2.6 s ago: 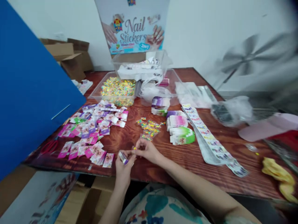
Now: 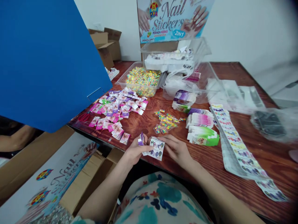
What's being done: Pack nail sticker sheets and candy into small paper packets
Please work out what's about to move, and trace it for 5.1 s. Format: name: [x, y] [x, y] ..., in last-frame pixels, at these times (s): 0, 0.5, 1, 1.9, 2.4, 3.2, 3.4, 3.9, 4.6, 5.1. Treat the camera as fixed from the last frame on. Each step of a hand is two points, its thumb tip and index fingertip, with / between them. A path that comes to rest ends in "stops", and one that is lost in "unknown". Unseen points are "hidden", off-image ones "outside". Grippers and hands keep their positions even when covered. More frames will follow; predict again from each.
purple paper packet: [141, 140] [139, 142] [134, 145] [136, 140] [148, 143] [151, 143] [151, 142] [153, 139] [155, 140] [158, 141]
nail sticker sheet: [155, 149] [153, 146] [146, 151] [150, 142] [151, 140] [153, 140] hidden hidden hidden hidden
left hand: [154, 147]/[145, 142] [150, 141]/[144, 141] [143, 149]/[139, 147] [148, 140]/[140, 141] [148, 145]/[147, 139] [151, 144]/[149, 139] [152, 144]/[148, 138] [154, 142]/[150, 136] [158, 143]/[153, 135] [163, 146]/[156, 137]
right hand: [163, 143]/[155, 139] [161, 150]/[152, 145] [151, 139]/[150, 136] [150, 141]/[151, 138] [153, 139]/[149, 140] [154, 139]/[151, 138] [156, 139]/[149, 138] [158, 139]/[152, 132] [160, 140]/[154, 133] [163, 137]/[163, 126]

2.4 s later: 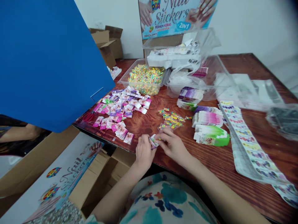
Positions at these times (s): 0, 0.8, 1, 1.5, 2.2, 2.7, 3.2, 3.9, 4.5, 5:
purple paper packet: [152, 143] [155, 144] [155, 142] [157, 139] [159, 140] [163, 142] [164, 148] [164, 150] [164, 152] [157, 152]
left hand: [152, 145]/[151, 139] [155, 144]/[153, 139] [156, 144]/[152, 138] [159, 142]/[154, 136] [162, 143]/[157, 135] [168, 147]/[161, 137] [158, 141]/[161, 145] [158, 143]/[158, 139] [159, 144]/[159, 140] [152, 143]/[153, 140]
right hand: [157, 139]/[153, 140] [159, 139]/[155, 138] [160, 140]/[152, 138] [163, 140]/[156, 132] [164, 141]/[158, 133] [167, 137]/[167, 126] [164, 144]/[163, 141] [166, 145]/[164, 143] [166, 148]/[163, 148] [160, 155]/[154, 147]

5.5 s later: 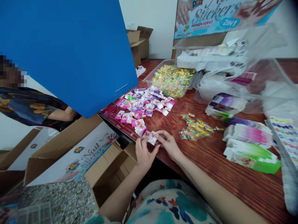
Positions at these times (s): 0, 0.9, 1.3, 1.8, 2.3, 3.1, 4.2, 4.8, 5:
purple paper packet: [153, 138] [148, 135] stops
purple paper packet: hidden [162, 133] [172, 146] [179, 150] [219, 159] [180, 142] [170, 147] [163, 143] [164, 142]
nail sticker sheet: hidden hidden outside outside [246, 183] [193, 163] [189, 158] [176, 149] [179, 149]
small clear candy sachet: hidden hidden hidden hidden hidden hidden hidden [194, 136] [186, 144]
left hand: [156, 144]/[149, 139] [165, 143]/[164, 133] [177, 148]/[171, 134] [188, 153]/[184, 143] [249, 177]/[227, 162] [197, 154]/[186, 146] [184, 151]/[177, 147] [175, 148]/[167, 141] [177, 147]/[169, 141]
right hand: [156, 135]/[155, 135] [163, 126]/[160, 129] outside outside [285, 156]/[266, 154] [206, 171]/[198, 152] [201, 165]/[188, 158] [191, 138]/[194, 139] [185, 144]/[185, 143]

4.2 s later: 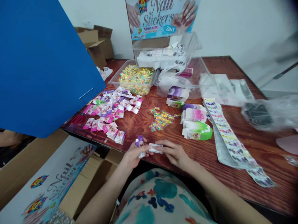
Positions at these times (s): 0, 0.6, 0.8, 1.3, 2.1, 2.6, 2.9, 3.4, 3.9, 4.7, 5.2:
purple paper packet: [140, 143] [135, 141] [136, 140] [138, 139] [141, 140] [149, 143] [150, 144] [152, 144] [152, 144] [151, 140] [153, 144]
nail sticker sheet: [156, 148] [147, 143] [149, 142] [151, 140] [152, 140] [153, 138] [153, 140] hidden hidden hidden hidden
small clear candy sachet: hidden [160, 126] [153, 136] [152, 141] [153, 143] [153, 139] hidden hidden hidden hidden hidden
left hand: [151, 144]/[147, 141] [145, 142]/[138, 139] [147, 141]/[140, 138] [150, 141]/[143, 137] [150, 141]/[144, 138] [150, 146]/[149, 137] [153, 146]/[151, 139] [155, 147]/[152, 139] [154, 148]/[153, 138] [156, 144]/[149, 135] [161, 148]/[151, 140]
right hand: [164, 151]/[154, 149] [158, 129]/[161, 130] [152, 136]/[153, 136] [153, 136]/[152, 135] [154, 137]/[154, 133] [153, 137]/[151, 135] [152, 137]/[150, 137] [157, 137]/[151, 140] [155, 138]/[153, 140] [157, 137]/[157, 127] [155, 140]/[154, 140]

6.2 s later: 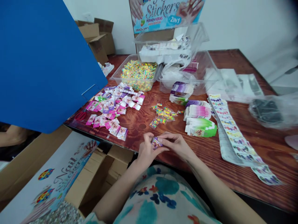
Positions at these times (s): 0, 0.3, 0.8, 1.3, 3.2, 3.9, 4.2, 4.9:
purple paper packet: [156, 143] [156, 146] [141, 142] [122, 131] stops
purple paper packet: hidden hidden hidden hidden [158, 135] [158, 128] [155, 126] hidden
left hand: [165, 147]/[153, 137] [152, 137]/[152, 134] [145, 144]/[137, 138] [123, 136]/[122, 133] [171, 136]/[164, 133] [174, 134]/[165, 131] [169, 134]/[163, 130] unknown
right hand: [159, 140]/[156, 139] [160, 143]/[154, 139] [144, 140]/[141, 135] [129, 114]/[127, 114] unknown

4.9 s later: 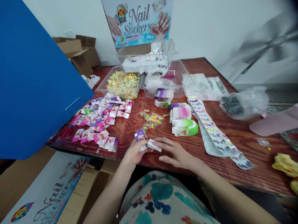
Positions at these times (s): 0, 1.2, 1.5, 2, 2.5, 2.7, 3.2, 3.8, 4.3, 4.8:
purple paper packet: hidden [135, 142] [137, 143] [141, 143] [147, 145] [147, 144] [148, 146] [148, 146] [149, 143] [149, 147]
nail sticker sheet: [154, 146] [146, 144] [148, 146] [152, 139] [151, 139] [148, 141] hidden hidden hidden hidden
right hand: [160, 155]/[151, 144] [150, 141]/[149, 140] [150, 144]/[149, 143] [153, 139]/[153, 134] [151, 140]/[147, 138] [151, 141]/[145, 140] [149, 142]/[147, 142] [152, 145]/[144, 140] [152, 142]/[148, 139] [150, 144]/[148, 142]

